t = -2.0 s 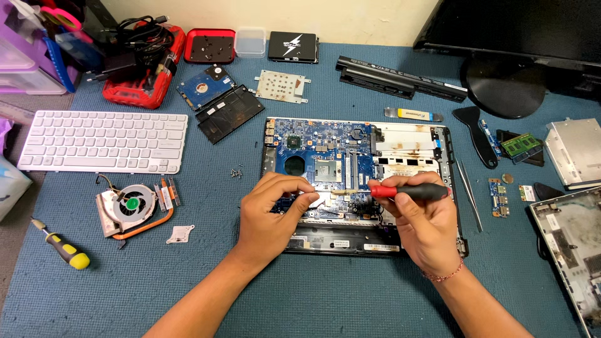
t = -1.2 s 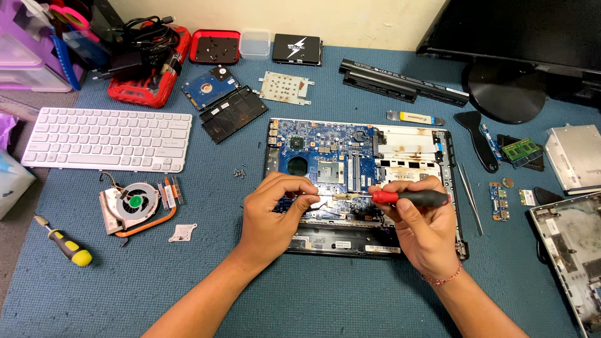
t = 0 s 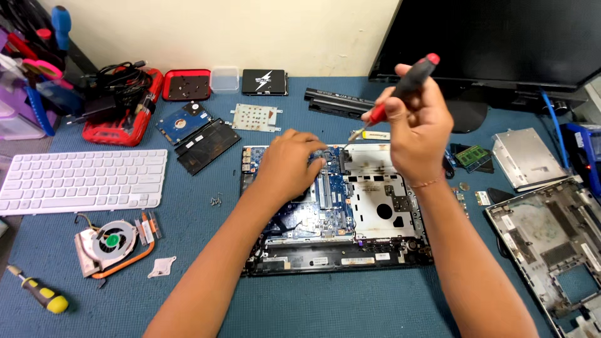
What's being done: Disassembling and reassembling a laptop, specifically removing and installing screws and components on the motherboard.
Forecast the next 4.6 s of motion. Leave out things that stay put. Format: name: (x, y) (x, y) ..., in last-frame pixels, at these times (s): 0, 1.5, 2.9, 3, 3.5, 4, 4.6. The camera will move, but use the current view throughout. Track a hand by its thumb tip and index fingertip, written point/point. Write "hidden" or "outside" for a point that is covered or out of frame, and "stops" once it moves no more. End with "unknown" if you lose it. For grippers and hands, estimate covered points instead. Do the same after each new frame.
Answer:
red and black screwdriver: (394, 96) (355, 107) (354, 100) (356, 98) (358, 94) (357, 96) (356, 100)
left hand: (320, 161)/(324, 150) (366, 76)/(363, 61) (359, 83)/(374, 74) (347, 86)/(379, 77) (367, 85)/(373, 70) (345, 86)/(383, 75) (360, 87)/(374, 80)
right hand: (393, 97)/(401, 69) (340, 117)/(361, 96) (348, 116)/(349, 93) (349, 119)/(348, 105) (341, 122)/(348, 109) (346, 120)/(348, 112) (347, 120)/(350, 102)

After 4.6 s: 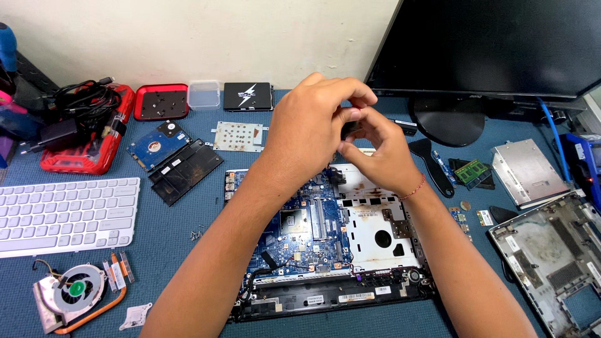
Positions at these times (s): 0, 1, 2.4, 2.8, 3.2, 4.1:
red and black screwdriver: (348, 125) (347, 127) (426, 86) (432, 85) (452, 78) (450, 81)
left hand: (352, 112)/(369, 105) (350, 113)/(369, 103) (356, 122)/(362, 114) (357, 106)/(355, 106) (352, 101)/(348, 110) (354, 95)/(354, 83)
right hand: (339, 144)/(341, 124) (341, 146)/(338, 132) (413, 88)/(422, 78) (423, 84)/(433, 76) (460, 75)/(465, 66) (455, 76)/(460, 72)

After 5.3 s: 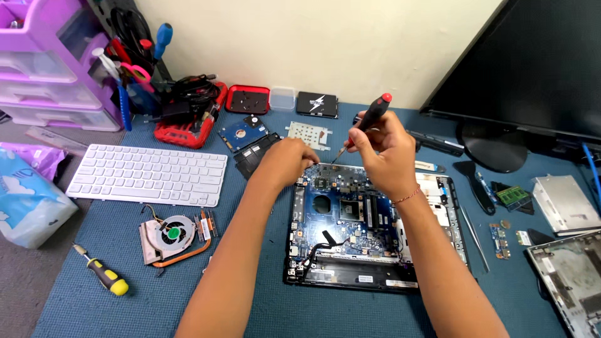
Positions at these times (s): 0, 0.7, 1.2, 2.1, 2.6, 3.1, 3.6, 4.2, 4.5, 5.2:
red and black screwdriver: (364, 123) (361, 131) (365, 127) (367, 127) (368, 126) (360, 129) (365, 127) (400, 115) (404, 114) (412, 112)
left hand: (311, 163)/(316, 163) (303, 161)/(309, 161) (298, 161)/(306, 161) (301, 162)/(307, 161) (309, 183)/(309, 157) (309, 181)/(310, 164) (309, 182)/(311, 165) (308, 179)/(311, 165) (309, 181)/(314, 164) (323, 164)/(321, 162)
right hand: (353, 130)/(359, 117) (352, 137)/(358, 124) (354, 134)/(360, 122) (356, 132)/(363, 120) (355, 131)/(364, 120) (346, 137)/(353, 125) (354, 132)/(358, 123) (394, 112)/(400, 104) (399, 111)/(404, 103) (403, 110)/(411, 101)

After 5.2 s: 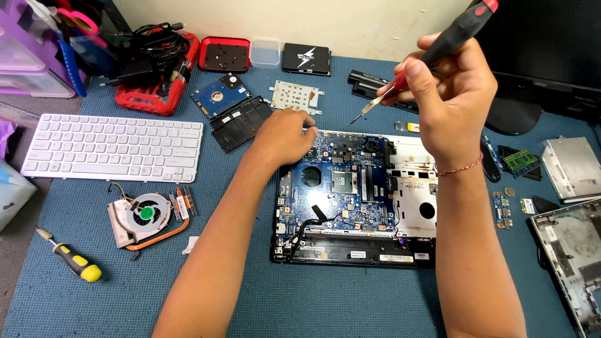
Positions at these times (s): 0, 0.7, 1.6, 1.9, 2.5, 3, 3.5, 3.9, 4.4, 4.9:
red and black screwdriver: (423, 62) (451, 55) (519, 41) (511, 43) (509, 48) (504, 54) (499, 58) stops
open laptop chassis with blue motherboard: (368, 195) (384, 193) (414, 204) (411, 204) (417, 205) (429, 208) (430, 207) (429, 206) (429, 206) (424, 206)
left hand: (314, 130)/(312, 127) (321, 116)/(326, 119) (328, 121)/(337, 122) (328, 119)/(338, 121) (328, 109)/(337, 122) (330, 108)/(338, 120) (332, 111)/(336, 120) (334, 110)/(334, 123) (337, 113)/(335, 125) (337, 113)/(331, 127)
right hand: (411, 60)/(421, 47) (433, 57)/(448, 41) (510, 36)/(528, 20) (503, 37)/(523, 21) (508, 36)/(525, 20) (515, 39)/(522, 36) (514, 38)/(514, 41) stops

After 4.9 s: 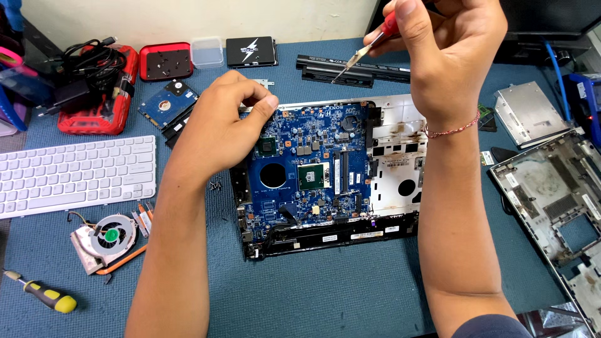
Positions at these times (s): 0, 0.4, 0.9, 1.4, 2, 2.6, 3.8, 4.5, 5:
left hand: (270, 101)/(270, 116) (272, 99)/(271, 114) (262, 75)/(277, 111) (210, 45)/(276, 77) (189, 44)/(268, 74) (185, 43)/(268, 75) (193, 46)/(262, 78) stops
right hand: outside/(403, 0) outside outside outside outside outside outside outside outside

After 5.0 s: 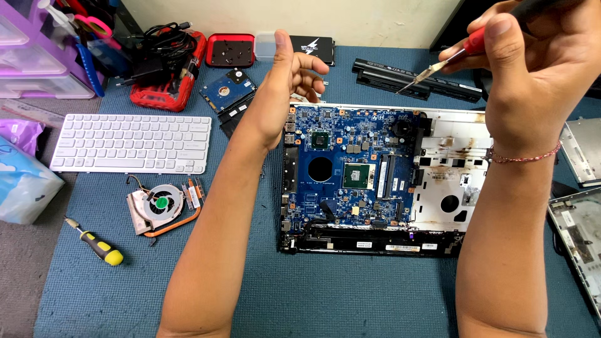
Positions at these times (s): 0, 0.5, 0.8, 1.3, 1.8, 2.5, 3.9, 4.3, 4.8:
red and black screwdriver: (481, 39) (471, 43) (444, 53) (432, 59) (462, 68) (489, 153) (484, 157) (488, 156) (486, 153)
open laptop chassis with blue motherboard: (385, 179) (383, 179) (376, 181) stops
left hand: (277, 38)/(328, 74) (287, 44)/(328, 79) (292, 58)/(319, 89) (305, 81)/(318, 99) (316, 86)/(319, 105) (288, 161)/(291, 159) stops
right hand: (498, 12)/(511, 8) (485, 19)/(501, 7) (455, 34)/(468, 14) (440, 42)/(451, 24) (484, 53)/(460, 53) (502, 147)/(502, 139) (497, 149)/(488, 148) (499, 147)/(491, 146) (503, 145)/(493, 140)

